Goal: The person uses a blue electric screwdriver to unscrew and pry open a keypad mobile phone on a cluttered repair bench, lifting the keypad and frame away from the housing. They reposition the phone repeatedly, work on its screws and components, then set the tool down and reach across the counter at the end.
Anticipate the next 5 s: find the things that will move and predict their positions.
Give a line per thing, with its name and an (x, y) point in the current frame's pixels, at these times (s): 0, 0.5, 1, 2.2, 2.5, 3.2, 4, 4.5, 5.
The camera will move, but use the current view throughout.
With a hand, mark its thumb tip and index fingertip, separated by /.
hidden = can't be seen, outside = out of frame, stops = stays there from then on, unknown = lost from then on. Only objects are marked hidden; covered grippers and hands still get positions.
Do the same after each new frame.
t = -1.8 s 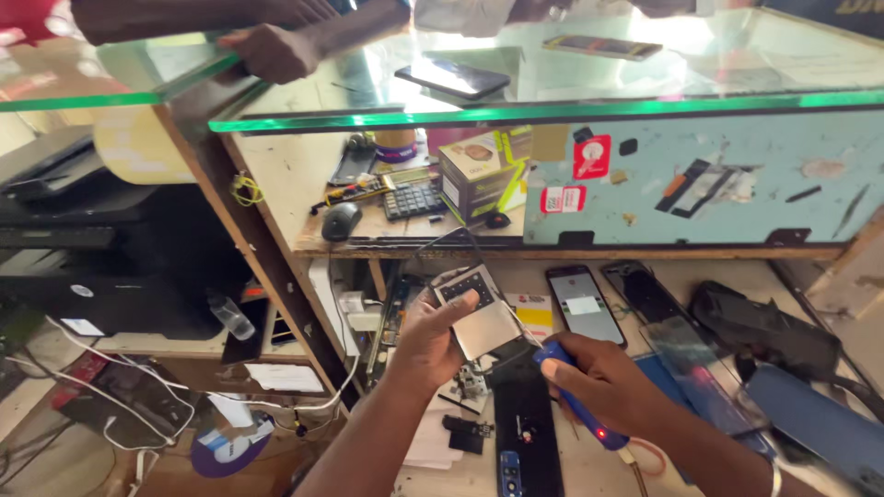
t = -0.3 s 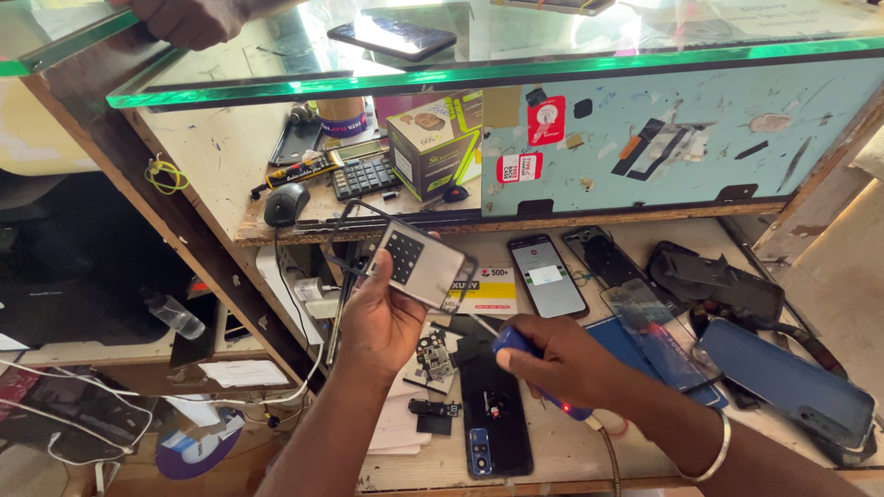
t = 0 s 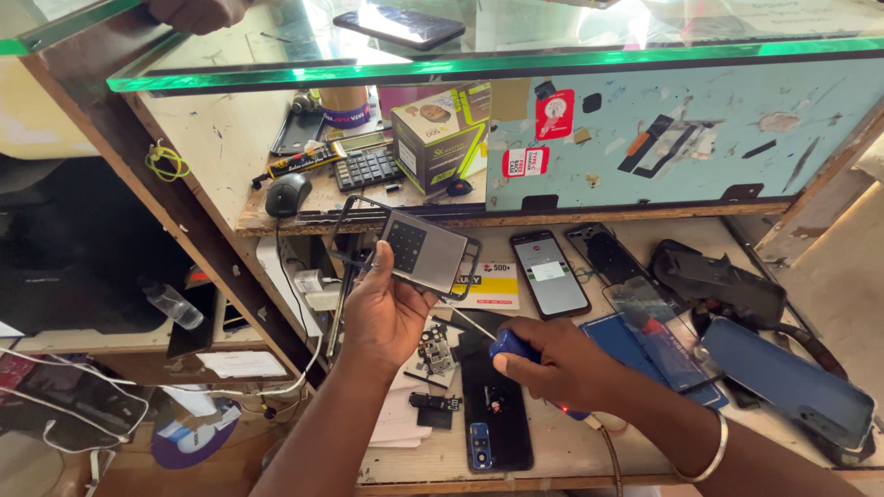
phone frame with silver plate: (409, 248) (413, 249) (417, 251) (427, 257) (384, 247) (386, 250) (397, 250) (411, 252) (433, 258)
blue corded electric tool: (525, 362) (526, 359) (527, 360) (550, 332) (528, 358) (529, 357) (537, 349) (543, 342) (544, 340)
left hand: (378, 245)/(407, 237) (386, 248)/(407, 239) (391, 249)/(409, 245) (470, 292)/(479, 285) (424, 255)/(436, 254) (414, 252)/(439, 255) (419, 255)/(445, 258) (435, 266)/(459, 267) (462, 280)/(471, 273)
right hand: (499, 363)/(504, 360) (501, 360)/(506, 357) (500, 361)/(506, 358) (526, 311)/(526, 309) (502, 351)/(502, 356) (503, 350)/(503, 353) (513, 333)/(510, 337) (521, 319)/(514, 325) (528, 315)/(515, 316)

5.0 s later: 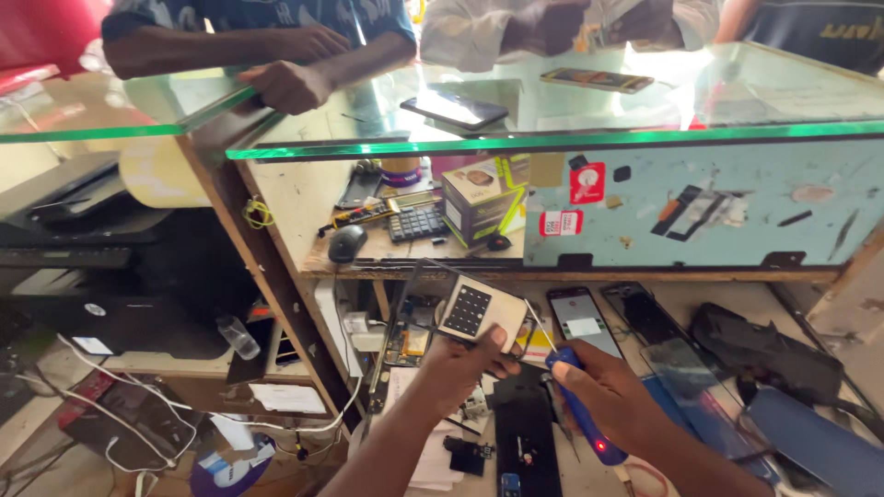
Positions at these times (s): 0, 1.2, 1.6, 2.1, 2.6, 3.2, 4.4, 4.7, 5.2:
phone frame with silver plate: (472, 309) (478, 310) (481, 311) (481, 311) (474, 308) (500, 325) (517, 337) stops
left hand: (498, 331)/(507, 325) (505, 334)/(512, 330) (511, 340)/(515, 335) (508, 338)/(516, 334) (503, 332)/(509, 324) (516, 352)/(518, 352) (517, 360)/(514, 364) (515, 366)/(514, 369) (508, 362)/(515, 359)
right hand: (562, 369)/(549, 370) (570, 356)/(560, 366) (557, 369)/(545, 375) (556, 366)/(543, 369) (568, 355)/(562, 366) (554, 379)/(540, 369) (539, 400)/(545, 399) stops

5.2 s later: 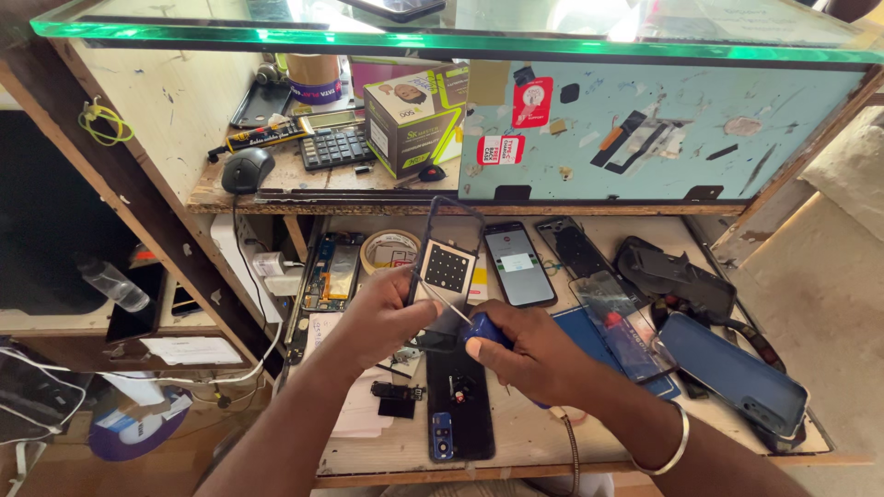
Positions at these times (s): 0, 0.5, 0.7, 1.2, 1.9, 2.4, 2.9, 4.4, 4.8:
phone frame with silver plate: (446, 273) (455, 284) (457, 286) (459, 286) (459, 284) (461, 284) (459, 284) stops
blue corded electric tool: (499, 347) (507, 339) (511, 333) (519, 325) stops
left hand: (439, 305)/(447, 300) (450, 318)/(457, 312) (450, 321)/(455, 320) (449, 324)/(458, 321) (449, 320)/(453, 320) (451, 320)/(458, 317) (449, 319)/(454, 318) (446, 314)/(454, 313) (443, 311)/(453, 309)
right hand: (472, 347)/(472, 340) (480, 327)/(481, 326) (484, 319)/(486, 322) (496, 300)/(491, 304) (493, 304)/(488, 306) (498, 297)/(488, 296) (496, 301)/(488, 304) (507, 292)/(498, 297) (502, 295)/(492, 294)

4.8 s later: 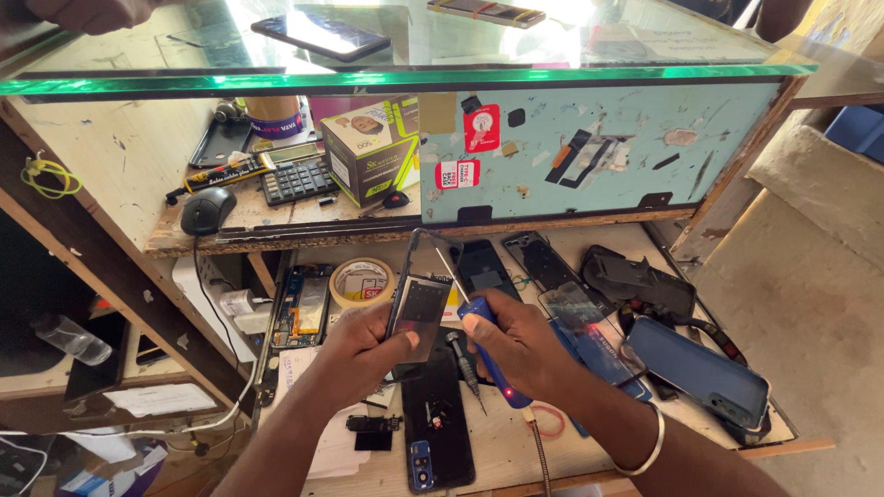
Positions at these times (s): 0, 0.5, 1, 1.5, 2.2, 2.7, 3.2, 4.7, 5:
phone frame with silver plate: (423, 305) (427, 306) (433, 354) (426, 320) stops
blue corded electric tool: (490, 344) (499, 333) (492, 342) (472, 362) stops
left hand: (412, 339)/(422, 335) (419, 339)/(423, 343) (393, 299)/(418, 302) (393, 296)/(407, 273) (396, 303)/(415, 283) (396, 303)/(413, 283) stops
right hand: (468, 318)/(460, 318) (481, 302)/(479, 306) (456, 340)/(464, 313) (446, 357)/(441, 350) (442, 359)/(442, 349) (441, 363)/(443, 351) (440, 363)/(444, 350) (444, 362)/(441, 351) (443, 366)/(446, 362)

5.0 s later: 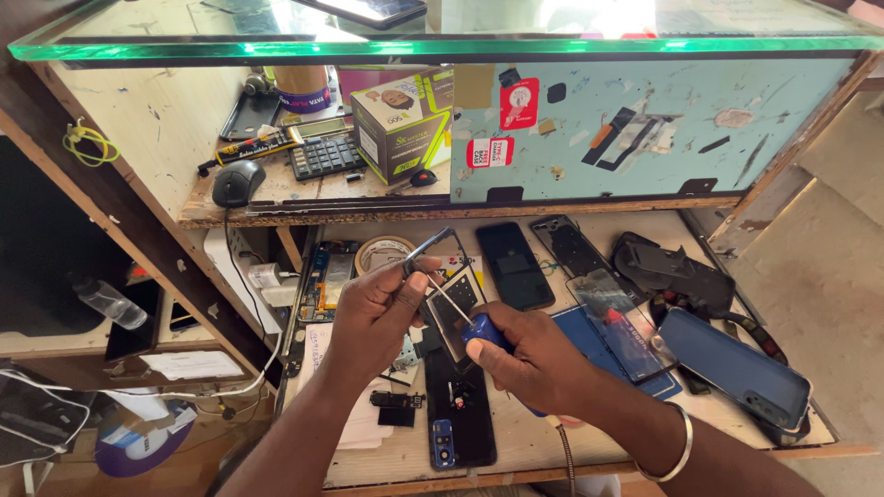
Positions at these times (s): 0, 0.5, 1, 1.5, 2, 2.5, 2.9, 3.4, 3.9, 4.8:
phone frame with silver plate: (454, 302) (455, 301) (451, 302) (454, 302) (452, 303) (452, 304) (448, 304) (438, 291) (388, 314) (455, 285)
blue corded electric tool: (499, 349) (499, 349) (498, 348) (510, 344) (508, 347) (507, 347) (514, 342) (529, 331) (515, 348) (520, 364)
left hand: (419, 281)/(438, 267) (420, 279)/(438, 269) (419, 280)/(437, 272) (422, 279)/(438, 270) (419, 278)/(437, 273) (417, 276)/(436, 270) (410, 276)/(429, 266) (393, 259)/(412, 257) (370, 252)/(381, 249) (434, 296)/(440, 277)
right hand: (470, 347)/(472, 344) (471, 346)/(470, 336) (469, 343)/(470, 336) (478, 334)/(479, 335) (476, 337)/(479, 338) (474, 337)/(477, 332) (479, 324)/(484, 330) (502, 294)/(498, 302) (491, 327)/(519, 312) (494, 303)/(480, 301)

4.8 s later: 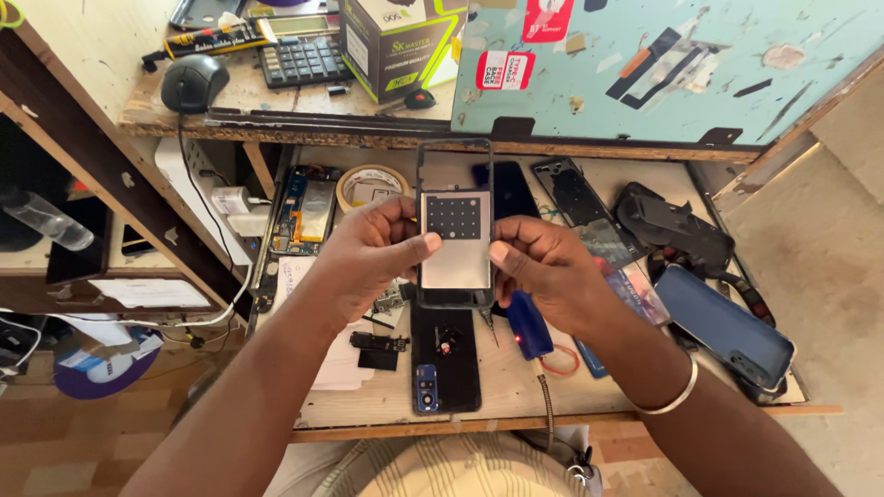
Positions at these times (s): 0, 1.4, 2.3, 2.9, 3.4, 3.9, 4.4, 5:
phone frame with silver plate: (454, 225) (434, 255) (447, 278) (444, 289) (452, 285) (455, 283) stops
silver precision screwdriver: (488, 318) (551, 228) (511, 261) (507, 280) (502, 289) (499, 292) (510, 279) (498, 284)
left hand: (432, 236)/(438, 215) (424, 228)/(427, 239) (445, 258)/(453, 255) (448, 262)/(453, 260) (450, 256)/(456, 260) stops
right hand: (496, 248)/(479, 245) (532, 232)/(555, 216) (493, 268)/(499, 241) (486, 283)/(494, 257) (482, 285)/(489, 261) (481, 290)/(485, 266) (490, 279)/(499, 252) (479, 283)/(492, 258)

